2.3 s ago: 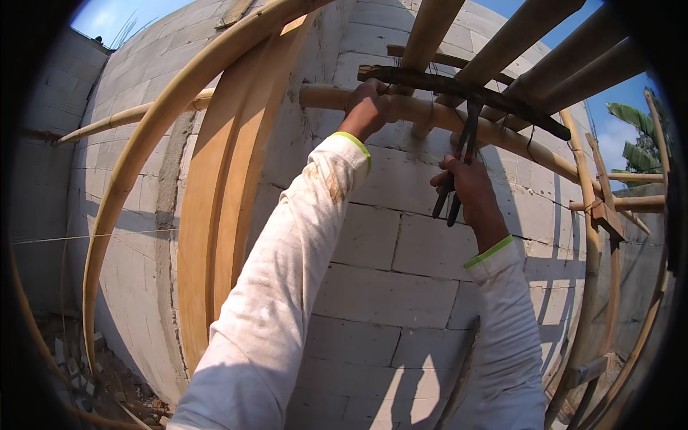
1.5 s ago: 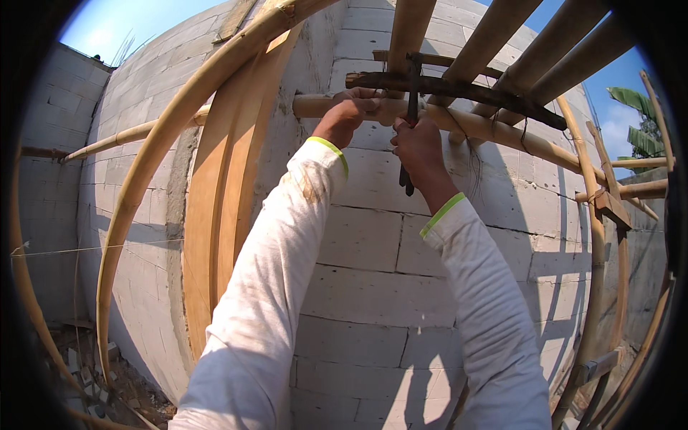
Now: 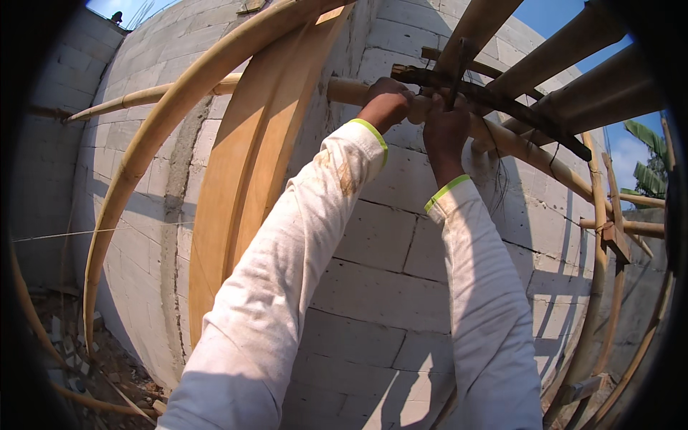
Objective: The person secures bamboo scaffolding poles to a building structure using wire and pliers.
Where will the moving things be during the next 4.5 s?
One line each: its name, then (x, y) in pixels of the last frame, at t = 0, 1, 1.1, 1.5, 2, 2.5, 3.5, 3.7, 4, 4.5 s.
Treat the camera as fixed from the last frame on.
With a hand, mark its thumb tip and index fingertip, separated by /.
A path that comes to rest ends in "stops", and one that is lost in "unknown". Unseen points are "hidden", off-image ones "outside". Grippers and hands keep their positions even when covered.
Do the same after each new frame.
black long-handled pincer pliers: (454, 91) (435, 105) (450, 107) (436, 114) (449, 120) (448, 111) (461, 76) (460, 105) (434, 123) (499, 220)
left hand: (403, 108)/(408, 104) (435, 111)/(431, 113) (437, 111)/(434, 112) (430, 89)/(428, 95) (438, 105)/(441, 112) (439, 113)/(441, 113) (429, 100)/(429, 92) (432, 93)/(429, 96) (429, 91)/(431, 94) (418, 82)/(432, 93)
right hand: (436, 95)/(441, 94) (435, 114)/(438, 108) (435, 116)/(437, 109) (432, 115)/(438, 107) (433, 123)/(435, 120) (434, 98)/(436, 107) (474, 97)/(484, 93) (464, 123)/(473, 126) (429, 135)/(430, 137) (488, 212)/(474, 213)

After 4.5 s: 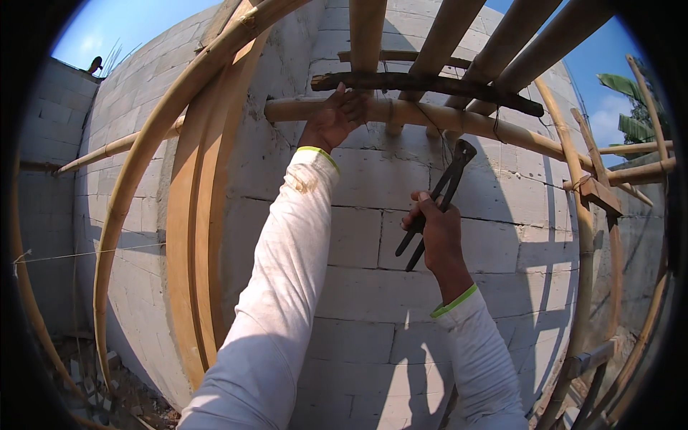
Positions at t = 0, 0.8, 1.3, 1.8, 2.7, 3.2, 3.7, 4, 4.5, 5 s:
black long-handled pincer pliers: (441, 198) (376, 137) (371, 135) (388, 127) (390, 133) (368, 145) (373, 136) (378, 140) (369, 130) (360, 128)
left hand: (342, 85)/(359, 92) (358, 101)/(355, 103) (364, 92)/(364, 102) (385, 95)/(389, 104) (392, 104)/(386, 110) (377, 101)/(375, 110) (375, 111)/(375, 114) (375, 111)/(383, 118) (344, 110)/(349, 120) (346, 111)/(355, 120)
right hand: (424, 192)/(414, 196) (367, 136)/(368, 142) (359, 130)/(360, 139) (384, 157)/(403, 131) (377, 164)/(402, 143) (354, 167)/(349, 160) (371, 161)/(388, 140) (382, 149)/(381, 147) (383, 141)/(382, 143) (381, 139)/(378, 139)

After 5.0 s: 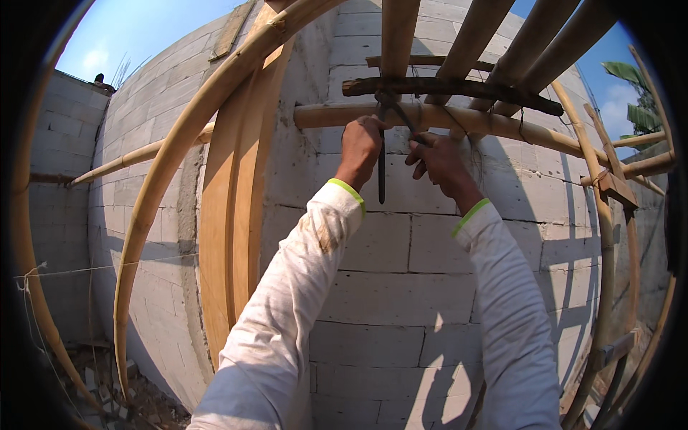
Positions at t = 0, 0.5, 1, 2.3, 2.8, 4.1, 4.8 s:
black long-handled pincer pliers: (393, 133) (400, 137) (426, 124) (420, 127) (408, 116) (407, 140) (426, 120)
left hand: (380, 117)/(387, 125) (406, 115)/(408, 114) (426, 111)/(434, 117) (421, 105)/(417, 113) (419, 118)/(420, 114) (422, 122)/(414, 136) (443, 112)/(439, 112)
right hand: (415, 143)/(411, 143) (409, 169)/(430, 134) (452, 150)/(447, 123) (418, 152)/(432, 122) (445, 150)/(438, 122) (404, 156)/(397, 162) (444, 161)/(451, 120)

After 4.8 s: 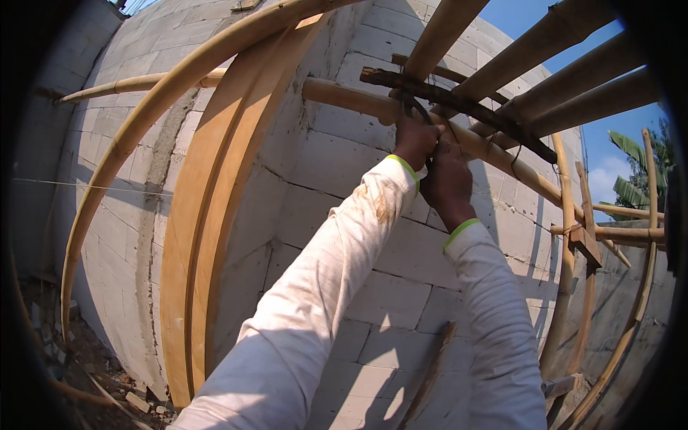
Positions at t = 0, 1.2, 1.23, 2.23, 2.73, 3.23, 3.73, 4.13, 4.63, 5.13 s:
black long-handled pincer pliers: (425, 124) (401, 128) (397, 127) (357, 374) (346, 403) (408, 306) (443, 157) (434, 142) (430, 140) (412, 135)
left hand: (443, 121)/(438, 120) (409, 134)/(395, 131) (406, 133)/(394, 131) (385, 97)/(383, 95) (365, 68)/(359, 66) (401, 109)/(396, 104) (407, 105)/(406, 99) (422, 114)/(419, 110) (423, 130)/(416, 123) (413, 135)/(400, 127)
right hand: (431, 166)/(449, 131) (395, 164)/(398, 148) (395, 163)/(399, 146) (357, 407)/(355, 385) outside/(339, 419) (397, 346)/(400, 313) (438, 194)/(438, 172) (422, 179)/(447, 152) (421, 173)/(449, 151) (386, 152)/(423, 148)

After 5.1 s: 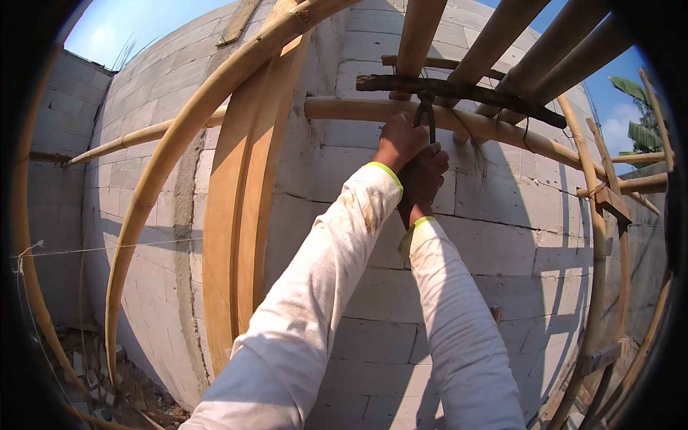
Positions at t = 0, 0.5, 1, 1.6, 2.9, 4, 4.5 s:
black long-handled pincer pliers: (427, 134) (433, 134) (432, 137) (440, 119) (431, 145) (467, 116) (464, 118)
left hand: (428, 135)/(413, 129) (438, 135)/(434, 124) (444, 127)/(429, 121) (451, 130)/(436, 122) (405, 141)/(389, 130) (483, 104)/(482, 121) (476, 105)/(454, 112)
right hand: (406, 157)/(440, 145) (421, 157)/(434, 146) (428, 161)/(410, 140) (423, 177)/(457, 141) (424, 175)/(417, 147) (486, 155)/(487, 112) (484, 149)/(476, 110)

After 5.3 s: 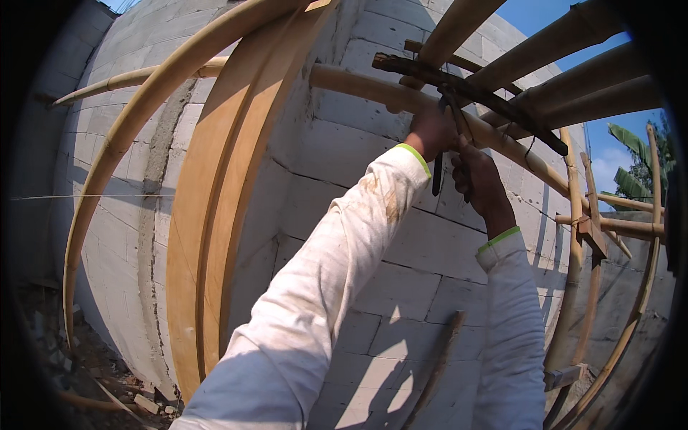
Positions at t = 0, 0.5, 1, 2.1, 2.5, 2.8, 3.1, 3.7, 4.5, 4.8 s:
black long-handled pincer pliers: (453, 133) (441, 132) (439, 133) (367, 401) (365, 415) (350, 417) (356, 419) outside outside outside
left hand: (444, 132)/(443, 121) (440, 124)/(441, 125) (423, 116)/(416, 122) (419, 71)/(396, 61) (436, 61)/(405, 32) outside outside (431, 286)/(427, 262) outside outside
right hand: (459, 145)/(450, 148) (451, 154)/(440, 141) (438, 167)/(437, 156) (371, 424)/(367, 418) outside outside outside outside outside outside

